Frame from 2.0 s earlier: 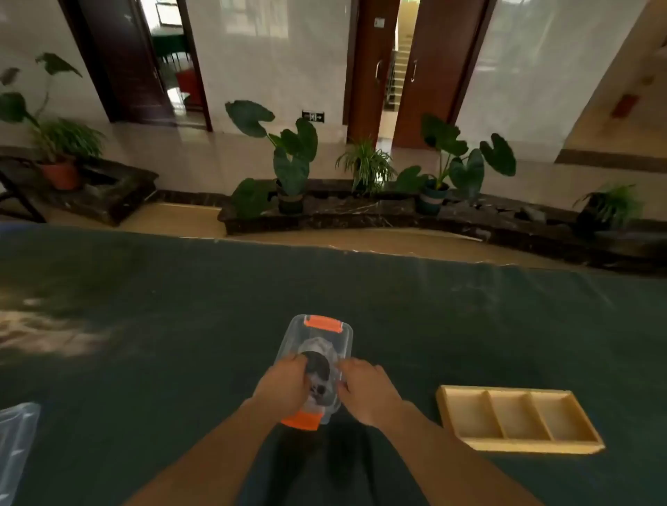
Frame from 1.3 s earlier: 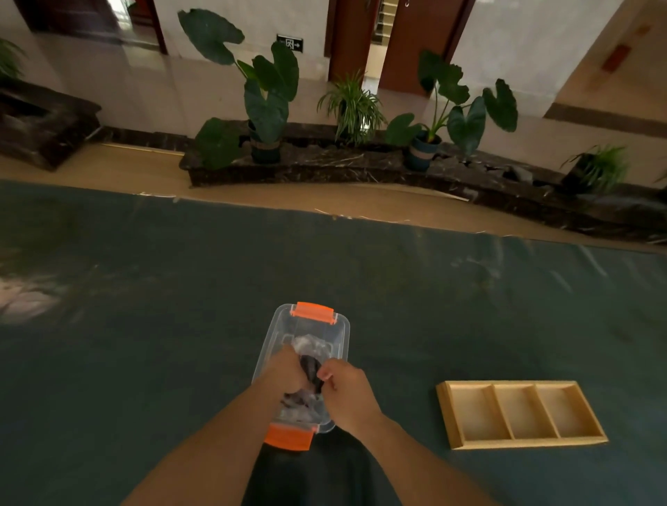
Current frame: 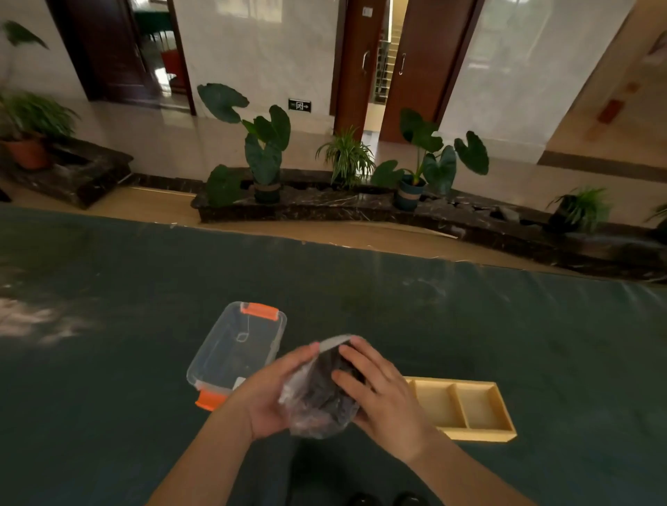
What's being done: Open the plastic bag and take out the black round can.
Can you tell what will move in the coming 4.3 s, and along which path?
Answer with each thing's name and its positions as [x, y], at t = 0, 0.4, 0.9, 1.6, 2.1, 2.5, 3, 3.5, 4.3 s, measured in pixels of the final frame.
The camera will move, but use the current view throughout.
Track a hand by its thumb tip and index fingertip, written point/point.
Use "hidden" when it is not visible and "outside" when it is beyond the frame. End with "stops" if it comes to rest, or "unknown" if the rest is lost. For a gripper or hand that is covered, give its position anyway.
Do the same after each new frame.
clear plastic bag: [319, 390] [341, 400] [322, 450] [310, 430] [320, 423] [326, 411] [326, 446] [338, 436] [320, 409]
black round can: [328, 382] [344, 387] [326, 438] [298, 418] [305, 409] [304, 407] [320, 414] [334, 420] [309, 402]
black round can: [323, 388] [337, 397] [321, 446] [298, 425] [305, 418] [301, 416] [318, 421] [334, 425] [308, 407]
black round can: [317, 394] [330, 405] [314, 454] [297, 433] [304, 427] [298, 424] [316, 428] [334, 432] [308, 413]
left hand: [320, 341]/[343, 356] [340, 386]/[329, 365] [322, 426]/[325, 406] [312, 423]/[289, 381] [321, 413]/[292, 368] [312, 410]/[297, 379] [333, 369]/[332, 383] [296, 375]/[293, 386] [283, 379]/[286, 359]
right hand: [339, 409]/[335, 368] [372, 381]/[353, 364] [342, 393]/[339, 392] [331, 401]/[351, 412] [325, 406]/[337, 380] [377, 358]/[367, 370] [325, 386]/[328, 392] [370, 371]/[373, 392] [357, 376]/[355, 392]

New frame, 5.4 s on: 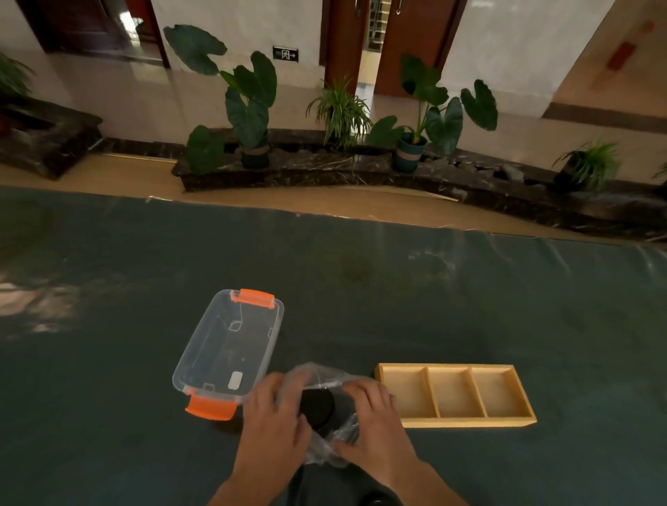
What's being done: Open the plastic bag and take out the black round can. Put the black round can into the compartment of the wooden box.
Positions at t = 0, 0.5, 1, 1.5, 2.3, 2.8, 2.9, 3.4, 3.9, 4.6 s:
clear plastic bag: [324, 411] [311, 412] stops
black round can: [317, 407] [313, 404] [310, 410] [310, 408] [309, 413] [381, 426] [399, 434] [429, 412] [402, 391] [412, 390]
black round can: [317, 412] [313, 411] [310, 418] [310, 418] [309, 428] [370, 439] [390, 445] [416, 431] [369, 443] [403, 399]
black round can: [317, 417] [313, 418] [310, 426] [310, 427] [308, 444] [360, 453] [383, 458] [412, 449] [368, 462] [403, 417]
left hand: [298, 420]/[305, 378] [324, 444]/[291, 378] [306, 455]/[296, 402] [309, 411]/[303, 404] [315, 449]/[297, 405] [368, 421]/[370, 417] [387, 423]/[391, 419] [399, 418]/[415, 416] [352, 429]/[368, 426] [392, 390]/[401, 387]
right hand: [327, 447]/[337, 389] [313, 452]/[331, 364] [311, 465]/[333, 380] [307, 416]/[327, 401] [311, 456]/[318, 402] [370, 451]/[379, 391] [385, 477]/[393, 395] [428, 447]/[430, 390] [393, 410]/[405, 379] [424, 385]/[429, 369]

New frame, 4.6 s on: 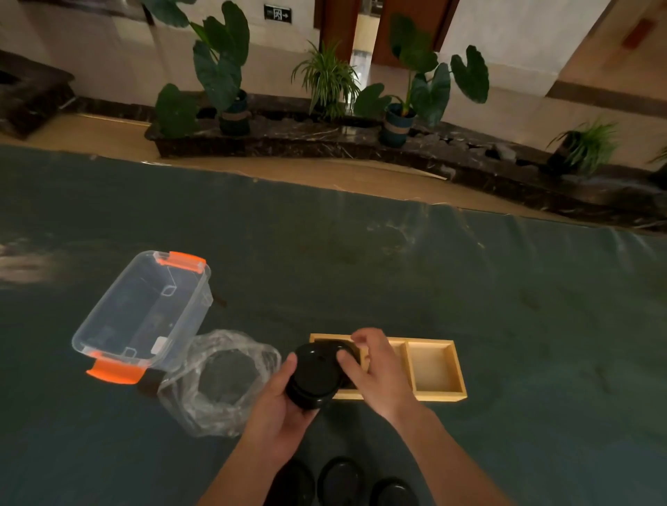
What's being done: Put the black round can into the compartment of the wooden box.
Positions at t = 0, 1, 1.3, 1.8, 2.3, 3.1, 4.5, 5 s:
black round can: [316, 368] [402, 332] [383, 361] stops
black round can: [311, 386] [359, 362] [329, 360] [334, 357] [433, 364] [432, 369] stops
left hand: [300, 358]/[316, 356] [338, 351]/[354, 349] [304, 351]/[323, 348] [310, 347]/[330, 344] [431, 347]/[429, 358] [422, 356]/[416, 355] unknown
right hand: [337, 354]/[348, 338] [384, 353]/[409, 323] [370, 378]/[387, 350] [380, 356]/[386, 358] [452, 360]/[442, 354] [443, 369]/[447, 372] [344, 451]/[349, 436] [327, 490]/[329, 463]

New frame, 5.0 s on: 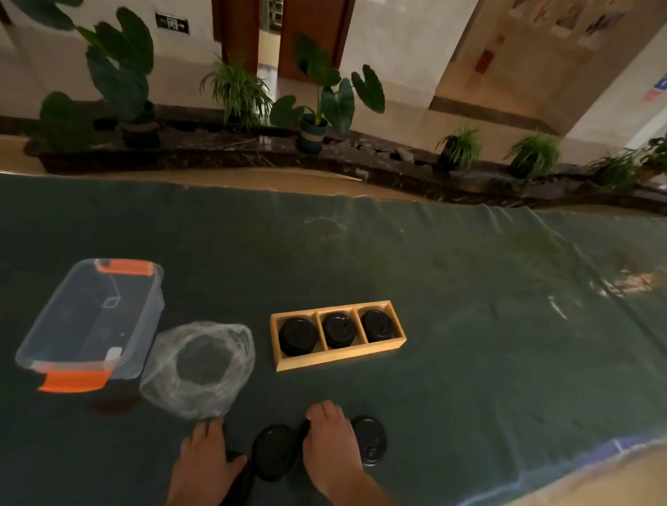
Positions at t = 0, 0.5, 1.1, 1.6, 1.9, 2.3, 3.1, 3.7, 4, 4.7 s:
black round lid: [236, 480] [231, 485] [277, 440] [279, 448] [279, 446] [273, 456] [282, 451] [275, 455] [280, 450] [307, 405]
black round lid: [274, 452] [277, 450] [324, 432] [322, 431] [321, 422] [277, 446] [282, 447] [275, 451] [281, 446] [307, 401]
black round lid: [315, 438] [315, 438] [315, 438] [322, 435] [320, 426] [276, 450] [282, 448] [275, 453] [280, 447] [307, 403]
black round lid: [367, 440] [367, 440] [367, 440] [367, 440] [367, 440] [367, 440] [355, 434] [277, 447] [280, 444] [308, 399]
left hand: [250, 453]/[221, 413] outside/[231, 470] [292, 470]/[271, 417] [292, 473]/[274, 413] [294, 474]/[275, 413] [277, 484]/[255, 414] [290, 473]/[281, 414] [260, 479]/[258, 424] [273, 447]/[257, 424] [296, 395]/[294, 388]
right hand: [312, 432]/[309, 413] [275, 479]/[280, 428] [319, 458]/[313, 440] [312, 457]/[318, 416] [310, 447]/[318, 414] [273, 481]/[274, 440] [345, 451]/[362, 422] [274, 477]/[279, 433] [280, 458]/[286, 432] [318, 403]/[318, 395]

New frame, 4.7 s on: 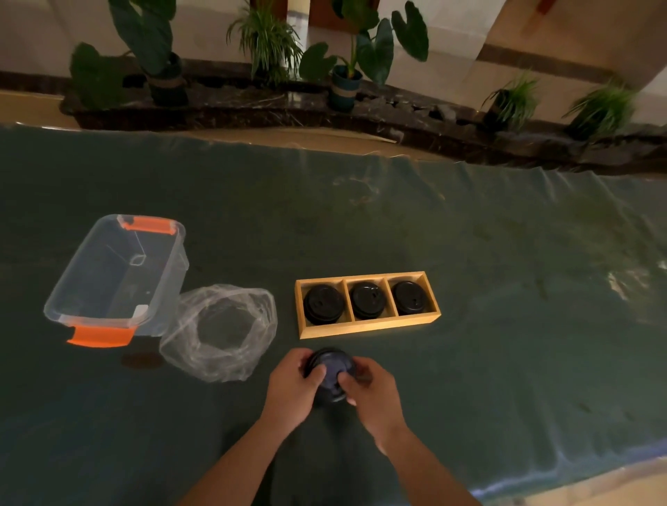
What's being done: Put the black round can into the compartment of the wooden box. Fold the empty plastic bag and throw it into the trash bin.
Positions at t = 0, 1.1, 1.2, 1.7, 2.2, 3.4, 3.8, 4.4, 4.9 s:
clear plastic bag: [220, 332] [220, 332] [220, 332] [220, 332] [216, 330] [247, 208] [278, 230] [303, 289] [343, 208]
black round lid: [330, 378] [369, 300] stops
black round lid: [330, 373] [369, 297] stops
black round lid: [330, 376] [370, 298] stops
black round lid: [331, 371] [370, 295] stops
left hand: [319, 368]/[317, 360] [360, 288]/[356, 284] [361, 288]/[356, 283] [357, 287]/[351, 290] [255, 301]/[240, 285] [167, 225]/[197, 191] [177, 257]/[182, 243] [217, 172]/[225, 190] [257, 256]/[256, 236]
right hand: [342, 378]/[342, 369] [384, 288]/[383, 285] [384, 288]/[382, 285] [380, 293]/[380, 284] [341, 301]/[339, 300] [306, 148]/[287, 165] [361, 160]/[352, 177] [414, 203]/[388, 216] [444, 178]/[417, 191]

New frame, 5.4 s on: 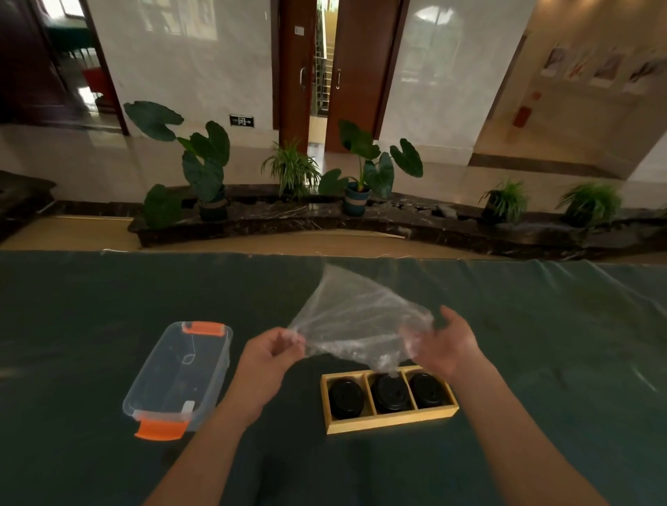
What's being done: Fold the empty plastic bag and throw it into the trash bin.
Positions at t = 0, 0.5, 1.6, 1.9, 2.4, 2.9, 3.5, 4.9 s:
clear plastic bag: [360, 321] [341, 333] [345, 383] [341, 373] [338, 358] [340, 398] [414, 408] outside
left hand: [302, 347]/[307, 343] [320, 342]/[323, 337] [276, 292]/[279, 293] [306, 355]/[303, 354] [289, 364]/[292, 367] [288, 386]/[279, 380] [422, 389]/[414, 382] outside
right hand: [433, 308]/[411, 317] [396, 319]/[394, 332] [434, 303]/[432, 308] [451, 301]/[430, 305] [398, 384]/[397, 381] [426, 388]/[424, 393] [525, 360]/[519, 338] outside

